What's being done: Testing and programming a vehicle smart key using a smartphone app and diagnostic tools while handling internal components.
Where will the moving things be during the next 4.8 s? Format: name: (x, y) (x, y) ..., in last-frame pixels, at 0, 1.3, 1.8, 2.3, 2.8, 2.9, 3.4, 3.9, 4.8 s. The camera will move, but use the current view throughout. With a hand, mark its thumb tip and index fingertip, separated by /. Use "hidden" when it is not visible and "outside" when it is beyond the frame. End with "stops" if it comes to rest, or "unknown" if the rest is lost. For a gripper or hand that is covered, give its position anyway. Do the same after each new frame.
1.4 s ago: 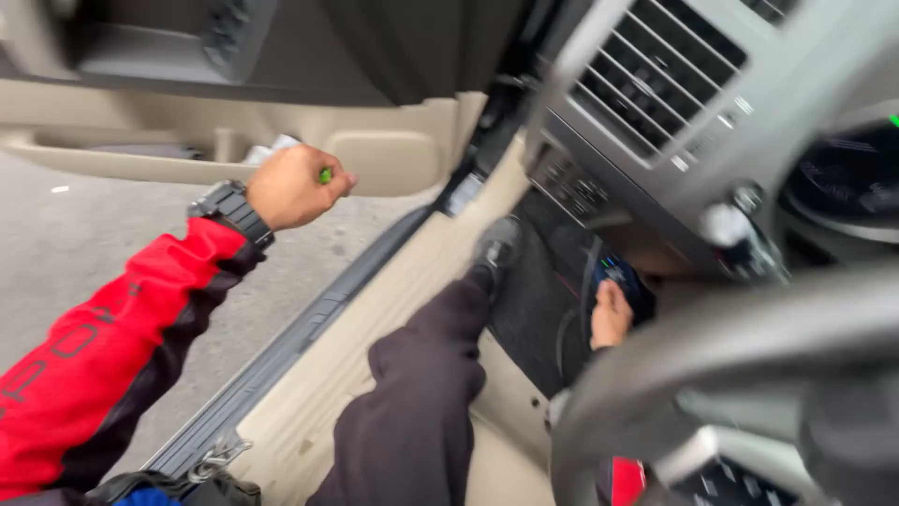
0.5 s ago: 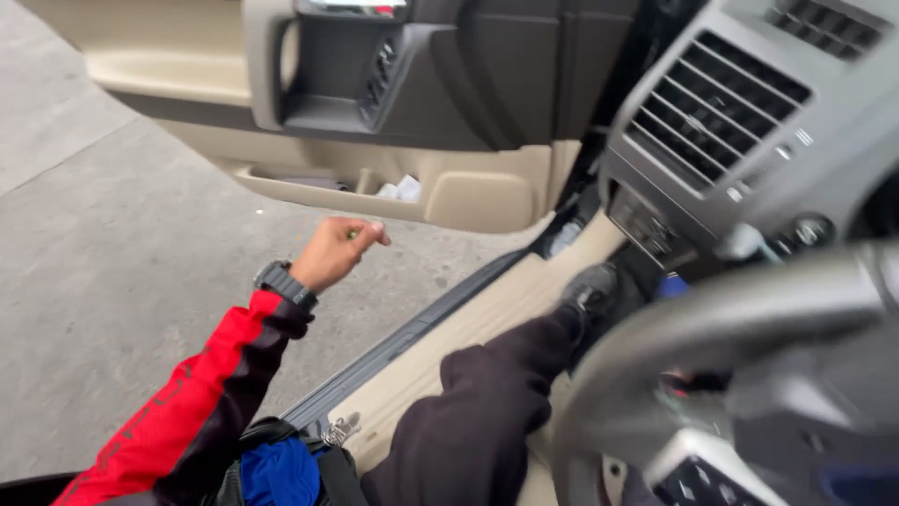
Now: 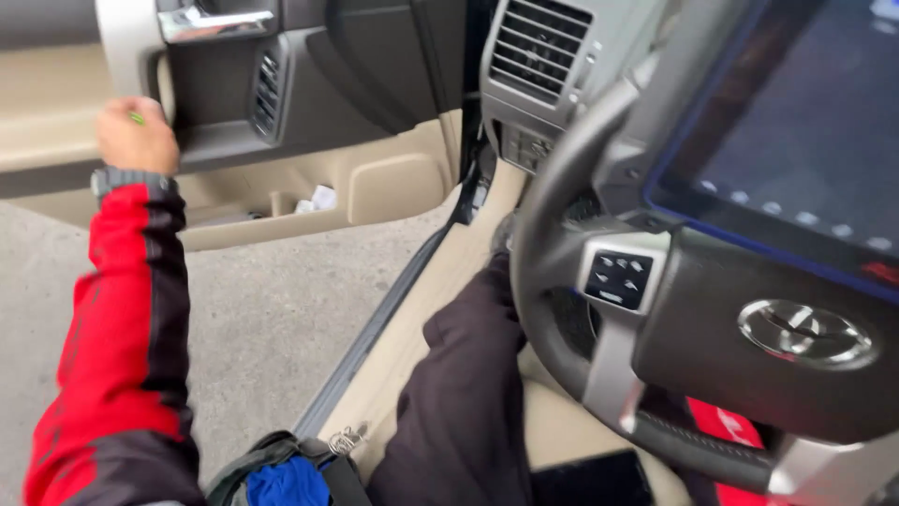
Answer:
car door: (211, 141) hidden (357, 253) (342, 255) stops
black cable with blue connector: hidden hidden hidden hidden (588, 447) (560, 440) (523, 431) (527, 450) (524, 448)
right hand: (686, 328)/(694, 324) (794, 421)/(843, 405) (787, 432)/(852, 405) (780, 475)/(792, 435) (661, 472)/(652, 447) (615, 463)/(614, 442) (568, 449)/(556, 437) (590, 468)/(595, 458) outside/(669, 503)

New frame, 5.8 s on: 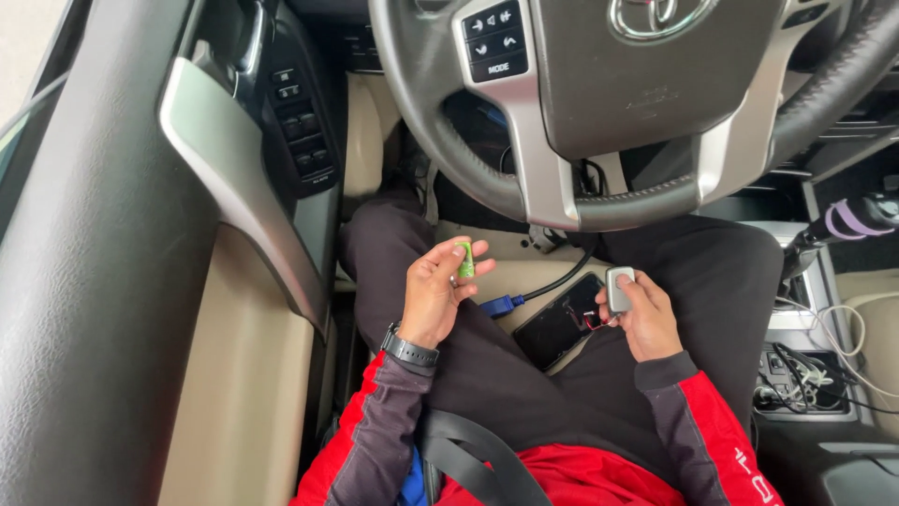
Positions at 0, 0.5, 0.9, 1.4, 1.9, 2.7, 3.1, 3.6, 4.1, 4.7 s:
green circuit board: (464, 260) (463, 256) (465, 256) (465, 254) (466, 254) (466, 258) (466, 261) (466, 263) (466, 260) (476, 244)
silver key fob with red carabiner: (620, 290) (620, 289) (620, 288) (622, 286) (622, 288) (620, 288) (621, 290) (621, 290) (620, 289) (648, 444)
left hand: (464, 249)/(474, 239) (464, 255)/(470, 235) (466, 255)/(472, 235) (465, 255)/(470, 235) (469, 260)/(471, 234) (467, 250)/(474, 237) (465, 252)/(473, 238) (464, 253)/(471, 242) (465, 249)/(473, 238) (404, 233)/(474, 217)
right hand: (623, 276)/(613, 275) (622, 276)/(611, 276) (623, 276)/(611, 274) (623, 278)/(612, 276) (624, 276)/(613, 274) (622, 278)/(611, 274) (622, 278)/(610, 275) (623, 279)/(611, 276) (623, 278)/(610, 276) (601, 414)/(610, 394)

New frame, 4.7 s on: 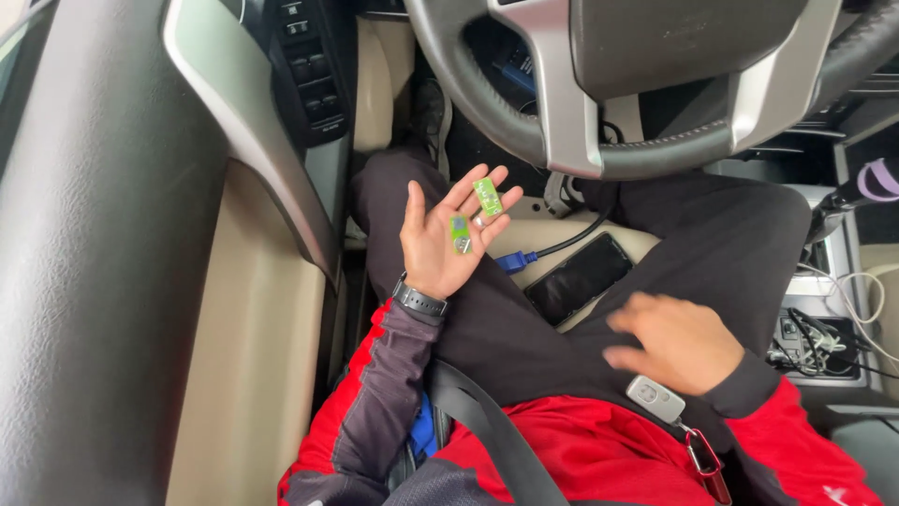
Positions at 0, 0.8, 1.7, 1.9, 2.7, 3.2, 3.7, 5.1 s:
green circuit board: (487, 195) (468, 202) (467, 202) (468, 207) hidden hidden (465, 232) (452, 230)
green circuit board: (461, 233) (506, 228) (519, 231) (516, 233) (516, 222) (512, 218) (504, 222) (488, 224)
left hand: (414, 183)/(486, 167) (407, 188)/(467, 171) (411, 186)/(465, 173) (421, 185)/(467, 177) (485, 209)/(494, 212) (490, 211)/(497, 208) (504, 220)/(504, 210) (483, 214)/(486, 217)
right hand: (609, 370)/(618, 351) (502, 218)/(487, 210) (516, 216)/(499, 216) (514, 218)/(497, 218) (512, 208)/(498, 204) (511, 207)/(499, 196) (505, 213)/(502, 198) (500, 231)/(497, 215)

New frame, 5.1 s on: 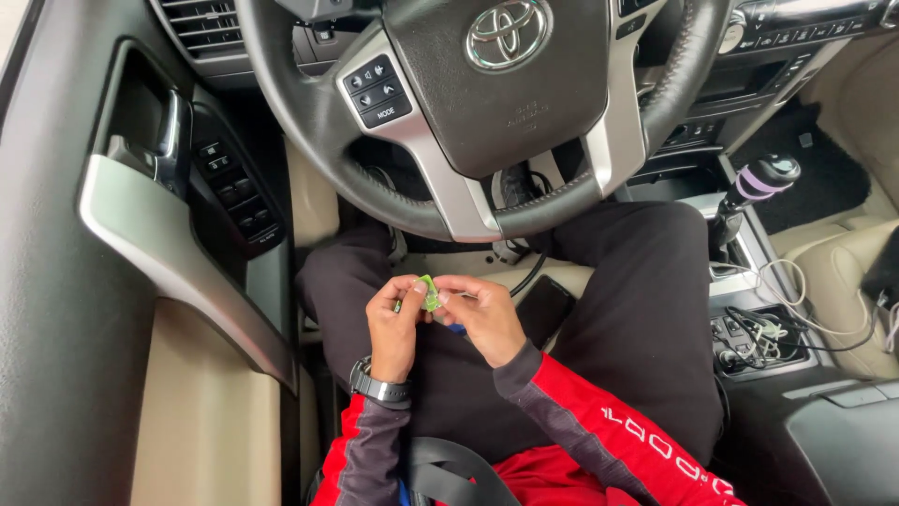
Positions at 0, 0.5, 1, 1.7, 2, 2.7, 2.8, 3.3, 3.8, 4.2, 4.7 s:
green circuit board: (396, 305) (395, 304) (395, 302) (559, 301) (584, 295) (562, 319) (557, 324) (597, 306) (644, 285) (686, 266) (572, 253)
green circuit board: (428, 292) (419, 286) (420, 286) (607, 286) (633, 285) (649, 295) (817, 237) hidden hidden hidden hidden
grey key fob half shell: hidden hidden hidden hidden hidden hidden hidden hidden outside outside (628, 246)
left hand: (421, 284)/(426, 286) (413, 280)/(419, 276) (416, 280)/(423, 276) (590, 280)/(595, 279) (625, 276)/(623, 270) (622, 309)/(623, 302) (581, 302)/(585, 295) unknown
right hand: (439, 297)/(435, 282) (498, 306)/(487, 283) (612, 354)/(600, 333) (622, 303)/(616, 283) (649, 296)/(638, 281) (672, 305)/(661, 297) (845, 262)/(839, 249) outside outside outside/(888, 292) (665, 261)/(643, 265)

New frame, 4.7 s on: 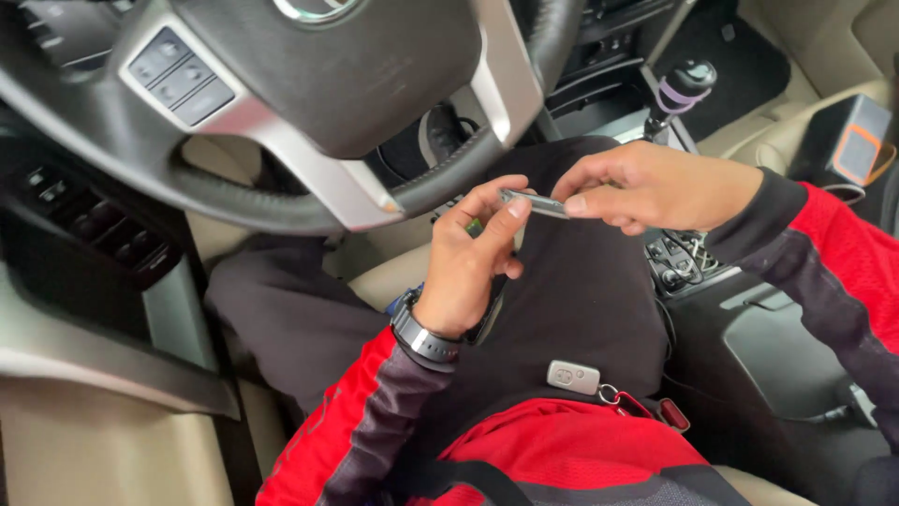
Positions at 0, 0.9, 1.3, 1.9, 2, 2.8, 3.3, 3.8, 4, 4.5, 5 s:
green circuit board: (475, 226) (467, 258) (467, 262) (470, 267) (462, 265) (464, 260) (478, 265) (471, 262) (471, 266) (482, 264) (479, 268)
green circuit board: hidden (528, 237) (543, 246) (542, 252) (533, 251) (527, 250) (581, 236) (579, 240) (588, 225) (575, 216) (608, 226)
grey key fob half shell: (537, 204) (530, 246) (532, 252) (537, 253) (529, 253) (521, 249) (542, 253) (536, 252) (539, 254) stops
left hand: (525, 202)/(533, 183) (502, 245)/(528, 183) (503, 254)/(531, 184) (533, 268)/(534, 203) (525, 266)/(528, 202) (504, 245)/(525, 193) (514, 244)/(536, 204) (506, 243)/(532, 201) (504, 241)/(536, 204) (517, 243)/(539, 204) (516, 254)/(539, 207)
right hand: (578, 213)/(560, 218) (562, 255)/(579, 248) (576, 261)/(587, 218) (560, 249)/(544, 234) (562, 257)/(543, 235) (544, 286)/(527, 249) (611, 260)/(592, 227) (600, 264)/(585, 233) (618, 236)/(587, 213) (583, 215)/(575, 216) (621, 215)/(603, 187)

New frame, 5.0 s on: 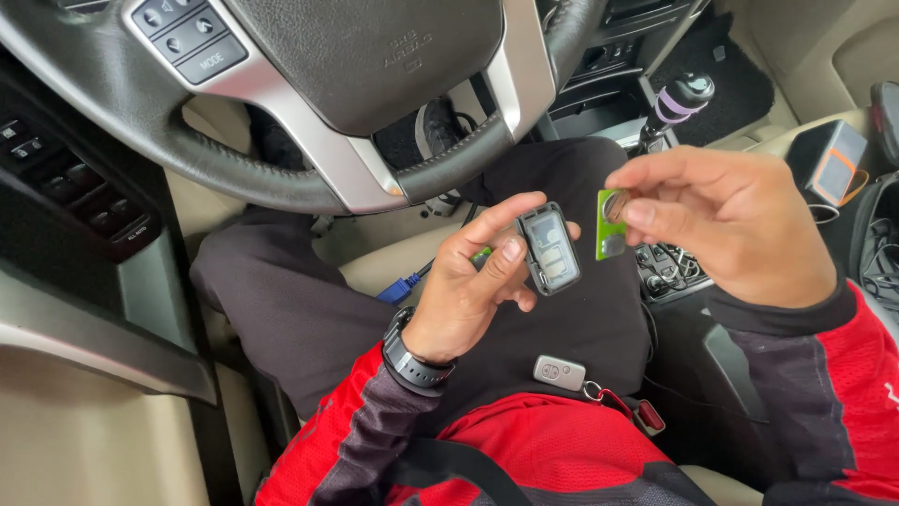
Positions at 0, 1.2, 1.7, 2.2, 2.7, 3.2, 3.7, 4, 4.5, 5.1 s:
green circuit board: (480, 257) hidden hidden hidden (461, 260) (466, 268) (470, 286) hidden hidden hidden
green circuit board: (611, 224) (543, 272) (534, 251) (528, 244) (522, 237) (526, 256) (567, 238) (531, 236) (596, 207) (637, 258)
grey key fob half shell: (548, 249) (538, 271) (534, 247) (541, 247) (522, 240) (521, 258) (504, 260) (497, 262) (524, 267) (600, 286)
left hand: (521, 245)/(544, 200) (524, 229)/(560, 237) (521, 241)/(556, 243) (496, 238)/(528, 243) (493, 233)/(513, 191) (504, 246)/(532, 206) (487, 233)/(534, 213) (518, 239)/(528, 225) (517, 235)/(546, 229) (600, 259)/(617, 251)
right hand: (625, 213)/(608, 185) (547, 284)/(547, 254) (542, 265)/(559, 240) (559, 260)/(540, 263) (542, 265)/(547, 225) (536, 274)/(538, 249) (591, 262)/(565, 234) (555, 262)/(541, 243) (614, 220)/(602, 210) (651, 267)/(645, 256)

